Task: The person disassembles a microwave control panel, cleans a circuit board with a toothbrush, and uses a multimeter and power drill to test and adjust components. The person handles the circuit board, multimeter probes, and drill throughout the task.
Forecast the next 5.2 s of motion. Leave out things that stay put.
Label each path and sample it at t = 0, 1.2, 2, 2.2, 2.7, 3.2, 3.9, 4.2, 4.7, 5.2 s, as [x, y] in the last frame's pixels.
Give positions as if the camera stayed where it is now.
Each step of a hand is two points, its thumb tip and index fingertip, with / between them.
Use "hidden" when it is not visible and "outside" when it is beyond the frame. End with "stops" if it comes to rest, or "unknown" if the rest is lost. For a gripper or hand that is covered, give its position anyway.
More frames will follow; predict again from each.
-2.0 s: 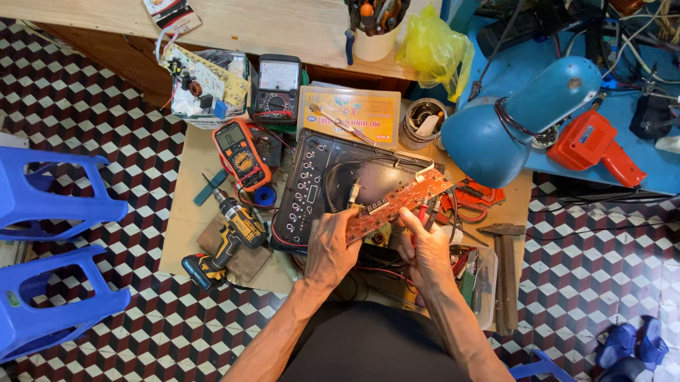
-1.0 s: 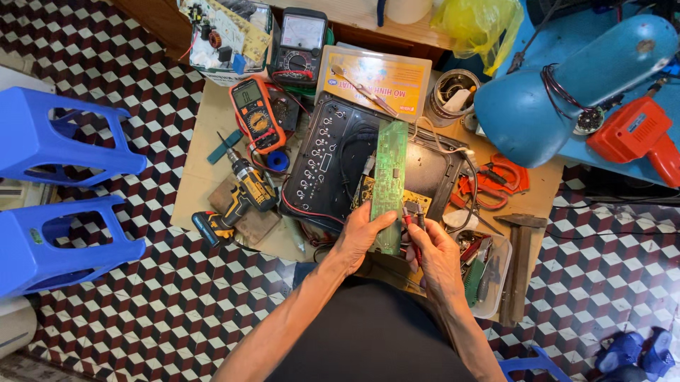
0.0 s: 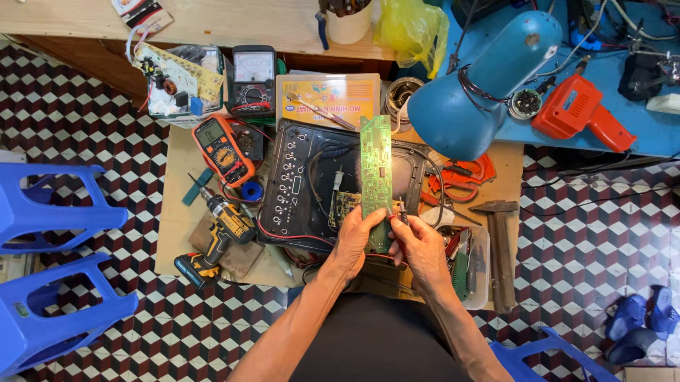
long green circuit board: [376, 183] [369, 181] [365, 183] [366, 182] [368, 179] [369, 173] stops

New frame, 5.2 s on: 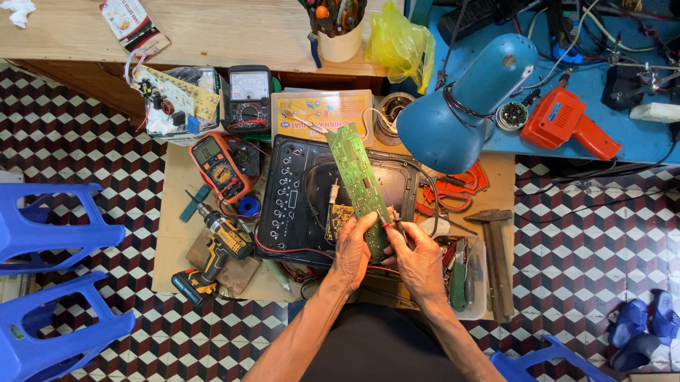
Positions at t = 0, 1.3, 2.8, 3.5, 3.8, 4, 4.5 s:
long green circuit board: [359, 190] [360, 189] [338, 193] stops
red and black multimeter probes: [394, 229] [392, 233] [371, 239] stops
left hand: [371, 214]/[386, 208] [378, 217]/[386, 209] [356, 222]/[362, 215] stops
right hand: [389, 230]/[385, 226] [389, 234]/[391, 228] [367, 245]/[369, 219] stops

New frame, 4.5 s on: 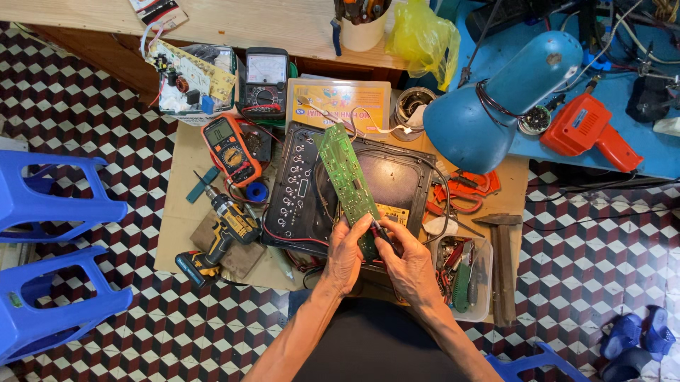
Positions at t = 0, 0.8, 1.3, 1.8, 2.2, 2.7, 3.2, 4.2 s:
left hand: [367, 218]/[374, 211] [367, 217]/[371, 207] [366, 218]/[370, 209] [366, 218]/[370, 209] [367, 217]/[370, 206] [365, 218]/[366, 203] [366, 220]/[367, 206] [359, 213]/[358, 196]
right hand: [378, 243]/[378, 221] [385, 232]/[383, 216] [383, 232]/[380, 214] [382, 233]/[378, 215] [382, 233]/[380, 215] [381, 235]/[379, 217] [380, 235]/[378, 220] [372, 231]/[374, 212]

